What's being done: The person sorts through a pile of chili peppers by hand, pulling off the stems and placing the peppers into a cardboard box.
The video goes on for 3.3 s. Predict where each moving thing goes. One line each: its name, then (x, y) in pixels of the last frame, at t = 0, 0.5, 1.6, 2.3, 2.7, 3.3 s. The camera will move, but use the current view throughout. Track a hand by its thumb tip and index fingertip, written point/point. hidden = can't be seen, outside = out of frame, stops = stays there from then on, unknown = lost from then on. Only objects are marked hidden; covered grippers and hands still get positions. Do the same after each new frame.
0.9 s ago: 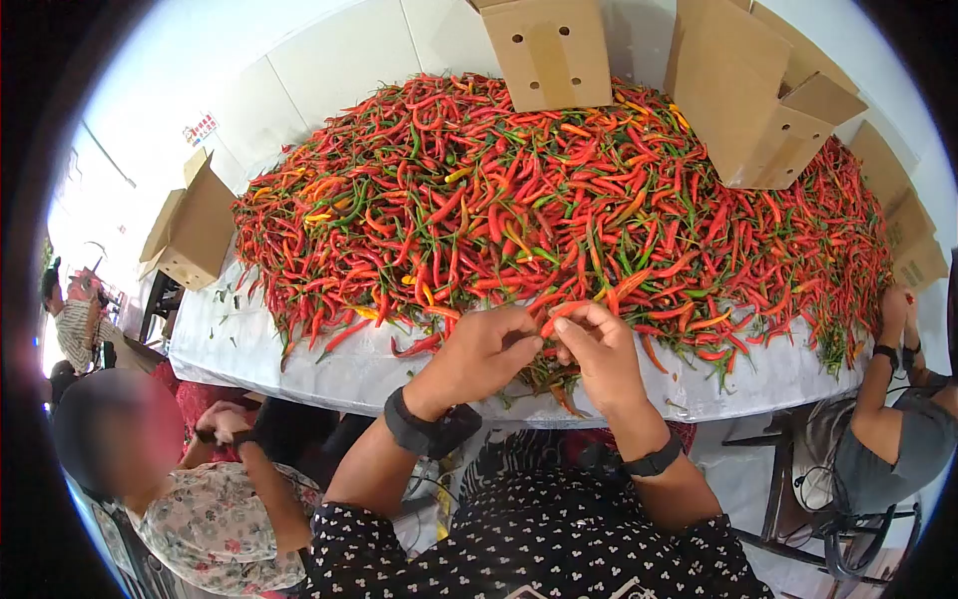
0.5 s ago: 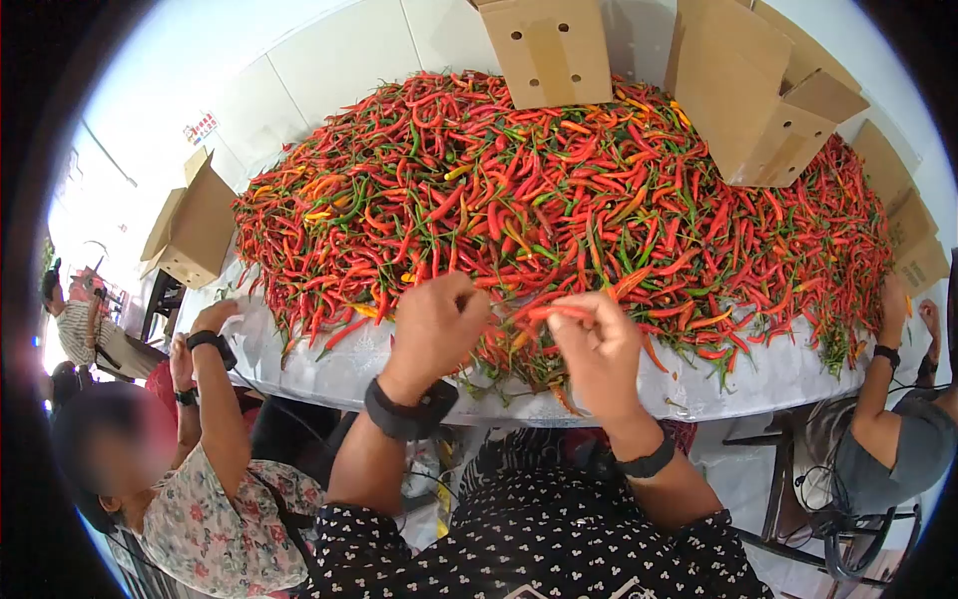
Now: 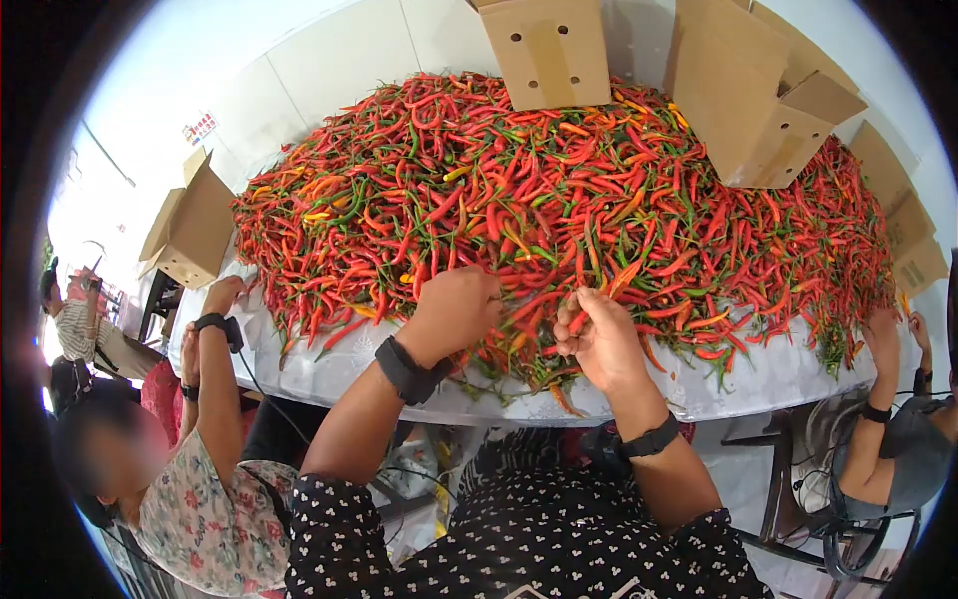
red chili pepper: hidden (572, 302) (581, 322) (578, 327) hidden hidden
red chili pepper: hidden hidden hidden (477, 262) (556, 317) (572, 335)
left hand: (497, 306)/(490, 297) (525, 328)/(519, 319) (447, 306)/(453, 294) (476, 268)/(478, 254) (533, 282)/(531, 275) (554, 299)/(547, 306)
right hand: (586, 290)/(573, 304) (562, 306)/(554, 304) (582, 296)/(571, 313) (579, 298)/(567, 310) (573, 304)/(558, 307) (565, 322)/(555, 311)

